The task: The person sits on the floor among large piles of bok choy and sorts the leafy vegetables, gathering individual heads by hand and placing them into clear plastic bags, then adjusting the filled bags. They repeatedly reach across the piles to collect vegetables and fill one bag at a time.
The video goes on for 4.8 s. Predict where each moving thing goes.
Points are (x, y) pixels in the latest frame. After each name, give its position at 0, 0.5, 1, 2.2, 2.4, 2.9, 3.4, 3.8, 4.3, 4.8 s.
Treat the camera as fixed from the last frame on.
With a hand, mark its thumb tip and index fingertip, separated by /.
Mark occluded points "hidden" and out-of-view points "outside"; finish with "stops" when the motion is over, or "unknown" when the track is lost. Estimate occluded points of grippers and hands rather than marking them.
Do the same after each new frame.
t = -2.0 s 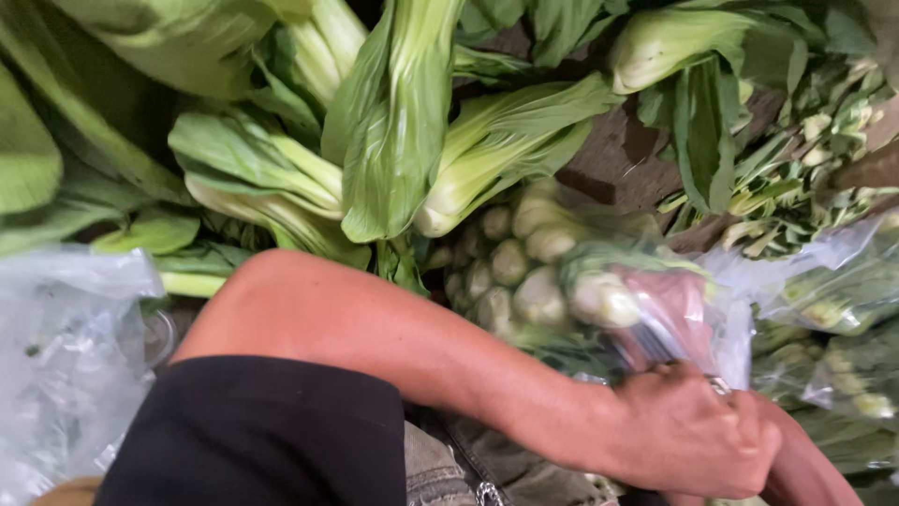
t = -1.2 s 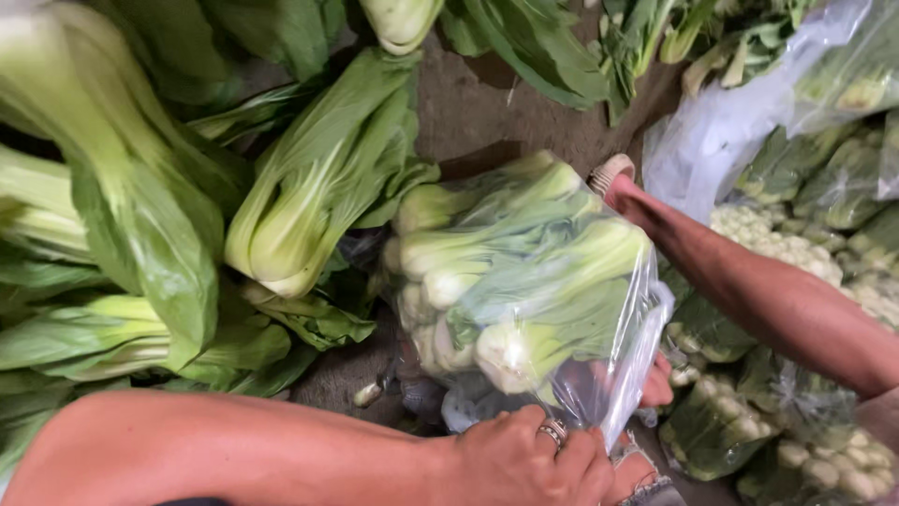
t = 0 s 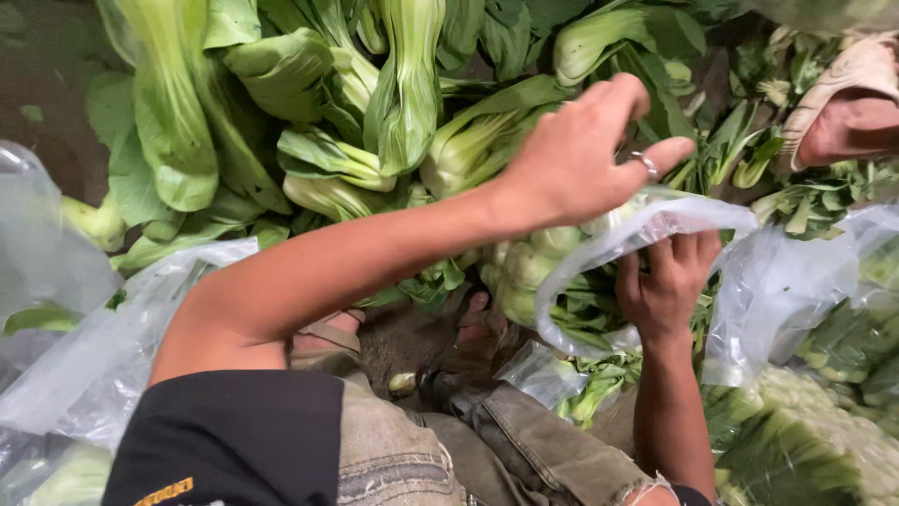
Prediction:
clear plastic bag of bok choy with rolled rim: (597, 267) (600, 212) (598, 214) (601, 263) (601, 263) (629, 272) (561, 325) stops
bok choy head with thick pale base: (337, 200) (337, 200) (337, 200) (337, 200) (337, 200) (337, 200) (337, 200) (337, 200) (347, 181) (219, 218)
long pale green bok choy head: (407, 77) (407, 77) (407, 77) (407, 77) (407, 77) (407, 77) (407, 77) (407, 77) (410, 33) (521, 34)
left hand: (683, 171)/(638, 125) (634, 275)/(644, 209) (595, 323)/(585, 241) (456, 348)/(504, 344) (491, 325)/(532, 316) (498, 312)/(497, 302) (487, 334)/(502, 311) (331, 159)/(311, 167) (353, 150)/(321, 149) (303, 178)/(191, 125)
right hand: (618, 244)/(642, 214) (654, 215)/(670, 194) (627, 219)/(668, 198) (464, 393)/(479, 384) (580, 344)/(567, 347) (658, 322)/(657, 314) (675, 332)/(687, 322) (594, 219)/(601, 166) (397, 32)/outside (518, 3)/outside

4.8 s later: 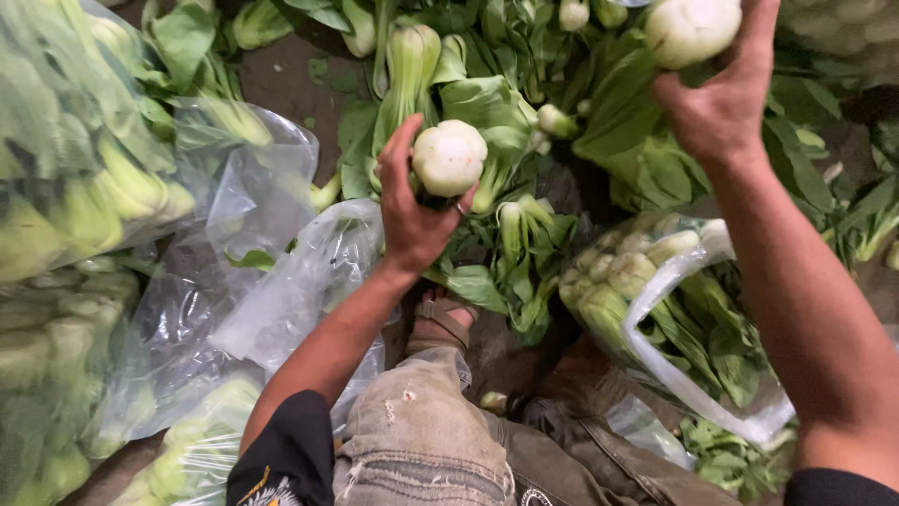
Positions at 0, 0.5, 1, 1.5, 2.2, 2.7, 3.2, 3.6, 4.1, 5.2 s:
bok choy head with thick pale base: (452, 166) (507, 154) (555, 148) (555, 148) (555, 148) (514, 128) (753, 60) (759, 106) (726, 117) (747, 139)
long pale green bok choy head: (667, 77) (696, 104) (641, 150) (635, 137) (641, 128) stops
bok choy head with broad leaves: hidden hidden hidden outside (480, 130) (450, 145) (395, 165) (398, 103) (355, 134) (269, 135)
left hand: (470, 186)/(416, 135) (531, 155)/(495, 107) outside outside (546, 355)/(581, 325) (463, 91)/(412, 53) (355, 130)/(344, 64) (363, 66)/(348, 14) (414, 136)/(420, 113) (439, 72)/(410, 13)
right hand: (660, 70)/outside (692, 54)/(709, 24) (643, 125)/(659, 92) (645, 130)/(644, 110) (663, 121)/(689, 89) (474, 132)/(511, 66) (758, 43)/(777, 22) (747, 57)/(784, 32) (718, 80)/(740, 48) (768, 84)/(747, 66)

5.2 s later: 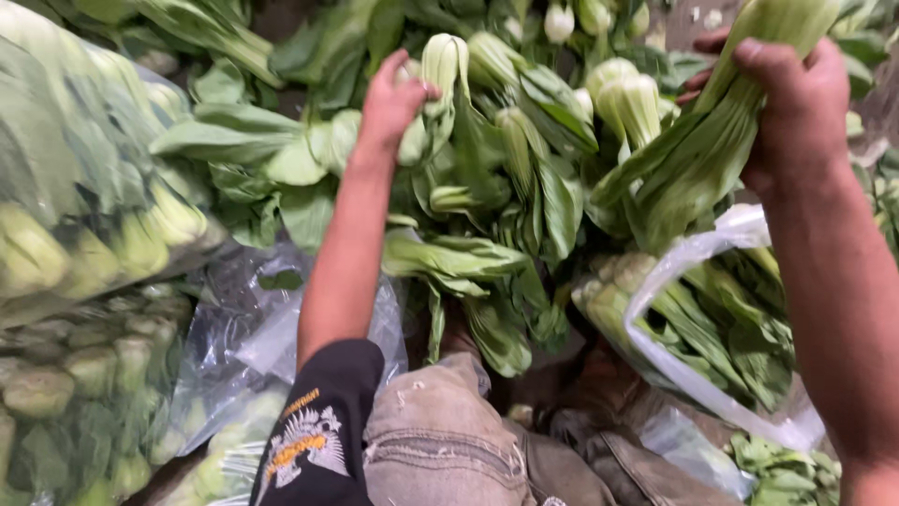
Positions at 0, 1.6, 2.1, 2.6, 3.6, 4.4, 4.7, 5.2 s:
bok choy head with thick pale base: (723, 112) hidden (757, 87) (738, 109) (668, 165) (539, 211) (537, 216) (881, 273)
large bok choy head: hidden (493, 119) (645, 193) (669, 193) (724, 215) (541, 290) (525, 301) (841, 420)
small bok choy head: hidden hidden (449, 217) (449, 217) (455, 211) (531, 148) (532, 148) (820, 172)
left hand: (441, 94)/(412, 45) (447, 135)/(501, 58) (622, 256)/(637, 126) (671, 257)/(654, 123) (440, 191)/(422, 172) (472, 148)/(534, 116) (462, 148)/(540, 106) (638, 189)/(659, 170)

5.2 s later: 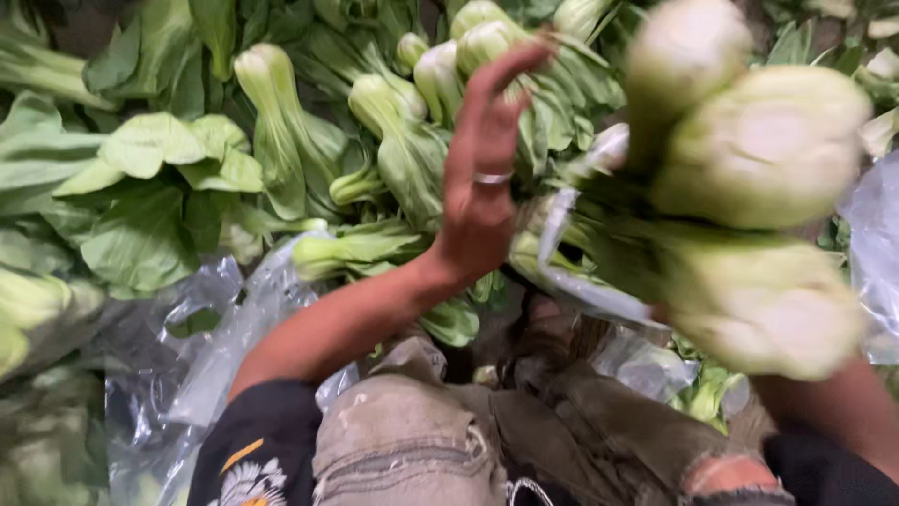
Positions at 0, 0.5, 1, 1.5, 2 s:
clear plastic bag of bok choy with rolled rim: (590, 246) (678, 214) (658, 241) (647, 236) (664, 237)
bok choy head with thick pale base: (751, 152) (646, 214) (574, 249) (583, 252) (607, 248)
large bok choy head: (744, 302) (617, 250) (565, 282) (597, 290) (597, 290)
small bok choy head: (681, 63) (688, 173) (586, 211) (586, 192) (634, 211)
left hand: (515, 124)/(537, 98) (580, 171)/(555, 176) (547, 203)/(530, 171) (556, 183)/(553, 165) (561, 259)/(523, 228)
right hand: (670, 371)/(703, 158) (606, 279)/(703, 181) (558, 313)/(582, 211) (592, 223)/(593, 182) (617, 279)/(625, 243)

